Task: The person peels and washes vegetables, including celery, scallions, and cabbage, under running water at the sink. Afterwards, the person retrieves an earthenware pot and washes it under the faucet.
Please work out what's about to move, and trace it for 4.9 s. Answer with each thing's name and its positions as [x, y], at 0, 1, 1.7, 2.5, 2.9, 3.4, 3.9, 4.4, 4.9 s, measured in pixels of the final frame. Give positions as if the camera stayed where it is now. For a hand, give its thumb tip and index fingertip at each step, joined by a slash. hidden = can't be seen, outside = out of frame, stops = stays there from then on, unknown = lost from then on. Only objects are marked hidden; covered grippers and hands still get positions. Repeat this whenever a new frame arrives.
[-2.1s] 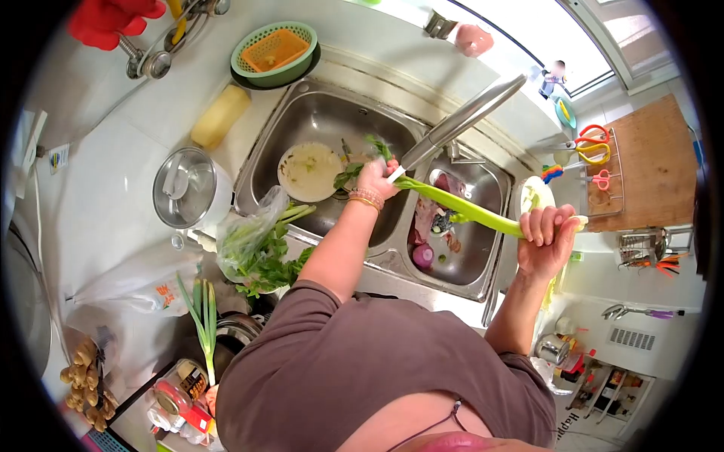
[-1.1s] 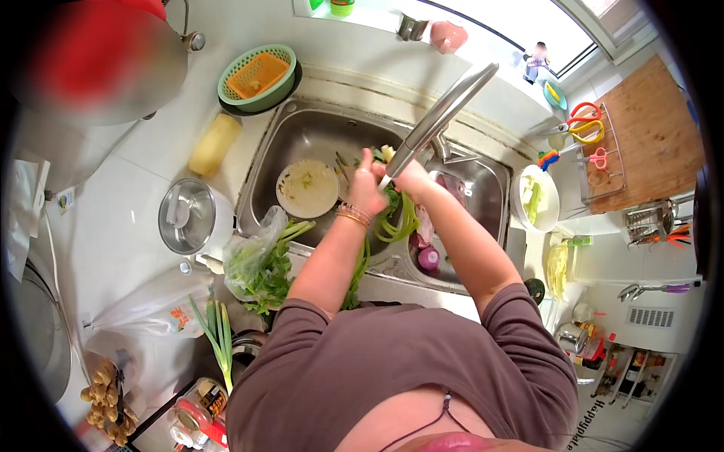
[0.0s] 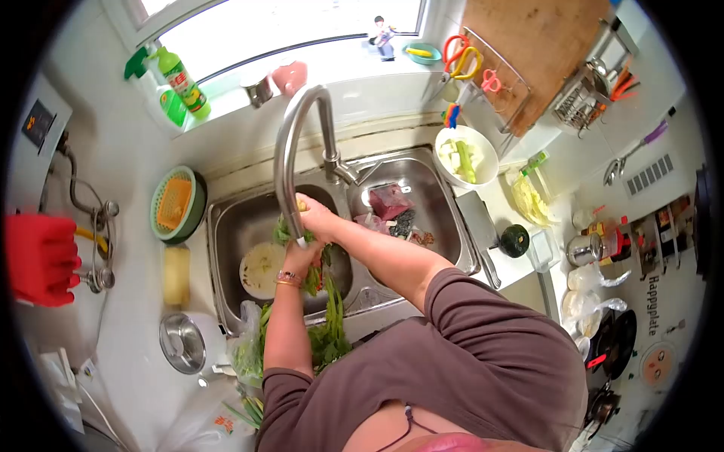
leafy celery bunch: [296, 234] [316, 227] [326, 233] [422, 161] [453, 155] [467, 159] stops
leafy celery bunch: [253, 345] [253, 345] [253, 345] [253, 345] [253, 345] [253, 345] [262, 331] [253, 326] [245, 328]
clear plastic produce bag: [247, 339] [247, 339] [247, 339] [247, 339] [247, 339] [248, 356] [244, 356] [248, 348] [239, 336]
left hand: [322, 241]/[317, 240] [271, 250]/[280, 240] [283, 234]/[294, 231] [315, 230]/[318, 228] [323, 286]/[315, 290] [274, 299]/[266, 292] [266, 326]/[256, 312] [254, 322]/[249, 316] [238, 322]/[237, 308]
right hand: [285, 216]/[282, 207] [348, 185]/[341, 187] [352, 190]/[349, 197] [446, 128]/[446, 122] [457, 166]/[453, 151] [416, 215]/[411, 209] [276, 302]/[277, 303] [267, 298]/[260, 294] [254, 304]/[251, 298]

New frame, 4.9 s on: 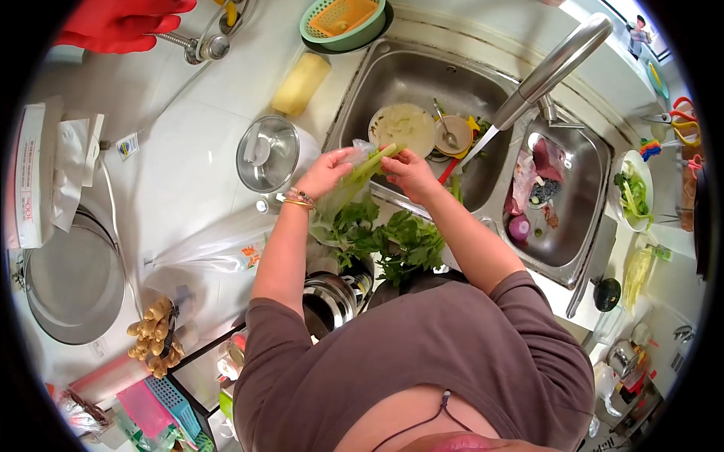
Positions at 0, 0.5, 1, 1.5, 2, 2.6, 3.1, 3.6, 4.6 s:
leafy celery bunch: [358, 177] [359, 204] [375, 192] [439, 196] [616, 200] [574, 181] [487, 142] [449, 165] [449, 186]
clear plastic produce bag: [339, 181] [334, 172] [352, 171] [352, 194] [350, 196] [343, 190] stops
left hand: [352, 167]/[359, 152] [330, 152]/[339, 126] [358, 169]/[354, 142] [341, 179]/[347, 164] [347, 193]/[347, 171] [405, 158]/[400, 143] [479, 143]/[482, 139] [452, 165]/[450, 172] [457, 165]/[457, 169]
right hand: [385, 159]/[383, 151] [402, 211]/[401, 201] [412, 172]/[409, 168] [552, 179]/[546, 152] [683, 265]/[687, 239] [625, 170]/[618, 160] [494, 114]/[488, 113] [458, 136]/[457, 138] [468, 141]/[469, 138]

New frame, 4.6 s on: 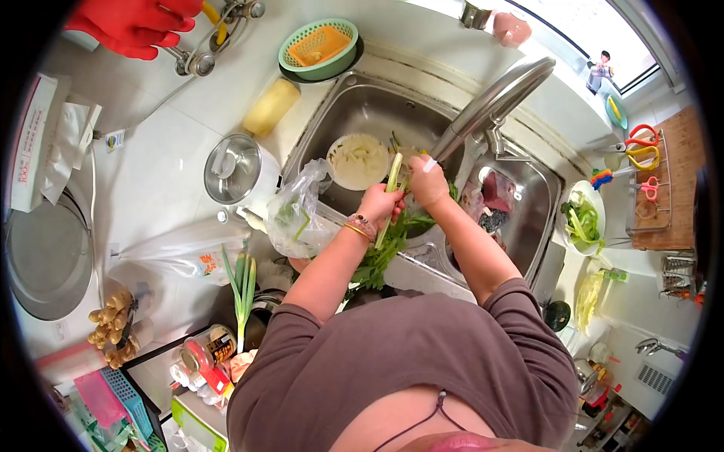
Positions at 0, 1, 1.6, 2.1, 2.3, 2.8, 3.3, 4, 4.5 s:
leafy celery bunch: [388, 209] [411, 212] [441, 195] [457, 204] [437, 204] [413, 201] [411, 204] [463, 175] [493, 175]
left hand: [401, 193]/[400, 196] [422, 189]/[431, 197] [439, 175]/[427, 179] [438, 157]/[436, 163] [433, 158]/[432, 163] [412, 168]/[412, 170] [409, 157]/[410, 165] [454, 170]/[457, 164] [447, 191]/[438, 190]
right hand: [414, 171]/[414, 168] [430, 165]/[424, 167] [446, 189]/[450, 196] [454, 170]/[451, 172] [429, 169]/[431, 168] [420, 167]/[425, 167] [426, 150]/[425, 155] [479, 131]/[473, 132] [613, 153]/[589, 166]

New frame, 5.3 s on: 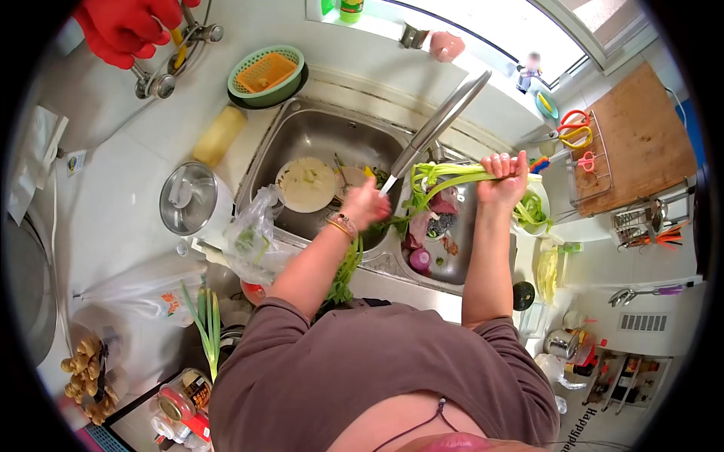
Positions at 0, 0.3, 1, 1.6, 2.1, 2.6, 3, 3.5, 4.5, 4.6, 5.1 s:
leafy celery bunch: [447, 175] [430, 189] [394, 189] [396, 182] [406, 181] [435, 185] [431, 187] [400, 194] [404, 184] [403, 183] [396, 185]
left hand: [371, 179]/[384, 197] [374, 167]/[409, 170] [403, 204]/[404, 206] [383, 200]/[393, 211] [347, 175]/[352, 173] [371, 199]/[369, 195] [355, 202]/[355, 187] [382, 200]/[379, 186] [355, 168]/[355, 175] [361, 172]/[363, 183] [387, 200]/[381, 196]
right hand: [527, 153]/[514, 175] [501, 157]/[490, 181] [407, 143]/[404, 149] [387, 190]/[387, 193] [407, 190]/[411, 196] [433, 194]/[439, 198] [424, 200]/[428, 205] [401, 180]/[391, 197] [398, 199]/[398, 196] [402, 190]/[400, 194] [395, 200]/[396, 199]

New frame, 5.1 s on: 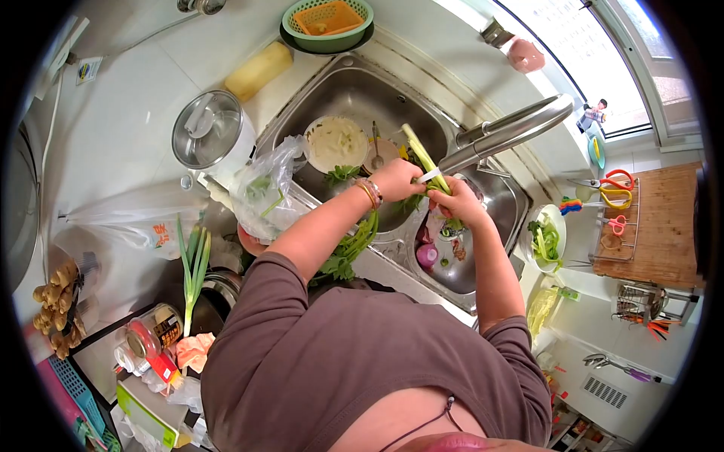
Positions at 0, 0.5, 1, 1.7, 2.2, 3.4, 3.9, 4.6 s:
leafy celery bunch: [436, 179] [452, 175] [443, 184] [463, 194] [413, 171] [562, 249] [550, 251] [544, 245]
left hand: [421, 190]/[416, 184] [401, 151]/[403, 158] [423, 185]/[420, 174] [390, 174]/[394, 178] [408, 164]/[417, 172] [434, 169]/[438, 167] [407, 191]/[408, 183] [417, 186]/[414, 182]
right hand: [430, 194]/[431, 192] [445, 188]/[447, 194] [439, 184]/[441, 190] [452, 197]/[456, 203] [403, 186]/[403, 177] [558, 266]/[566, 257] [553, 251]/[553, 247] [567, 255]/[568, 251]

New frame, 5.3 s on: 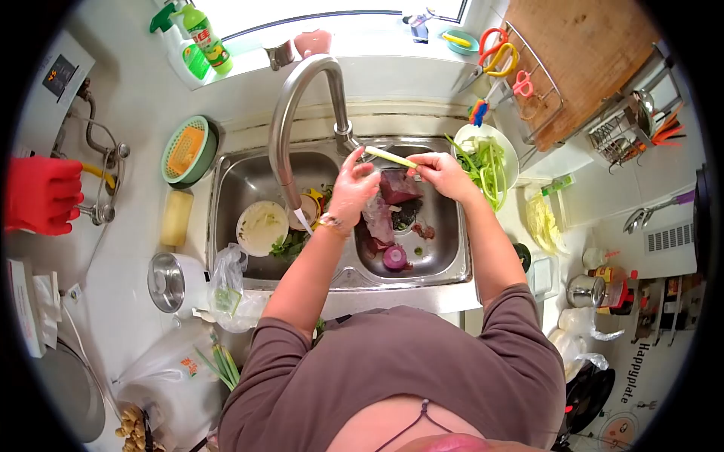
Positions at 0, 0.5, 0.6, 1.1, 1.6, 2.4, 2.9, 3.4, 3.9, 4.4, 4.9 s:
leafy celery bunch: [319, 328] [319, 328] [319, 328] [319, 328] [319, 328] [315, 304] [314, 293] [278, 264] [251, 248] [277, 254] [284, 252]
single celery stalk: [394, 158] [393, 176] [391, 179] [410, 182] [414, 181] [465, 174] hidden hidden hidden hidden hidden
curved steel faucet spout: [284, 113] [281, 109] [297, 108] [397, 88] [397, 88] [340, 118] [297, 110] stops
left hand: [376, 173]/[364, 153] [283, 188]/[268, 172] [306, 192]/[297, 175] [404, 176]/[410, 157] [407, 184]/[408, 178] [369, 204]/[368, 194] [322, 264]/[310, 262] [281, 255]/[285, 247] [248, 249]/[254, 251] [285, 249]/[280, 247] [290, 255]/[291, 253]
right hand: [417, 170]/[406, 162] [416, 184]/[406, 180] [416, 187]/[405, 182] [413, 186]/[416, 186] [418, 183]/[416, 183] [486, 164]/[495, 145] [334, 240]/[333, 232] [298, 224]/[301, 210] [291, 201]/[289, 208] [289, 220]/[291, 224] [292, 205]/[288, 210]

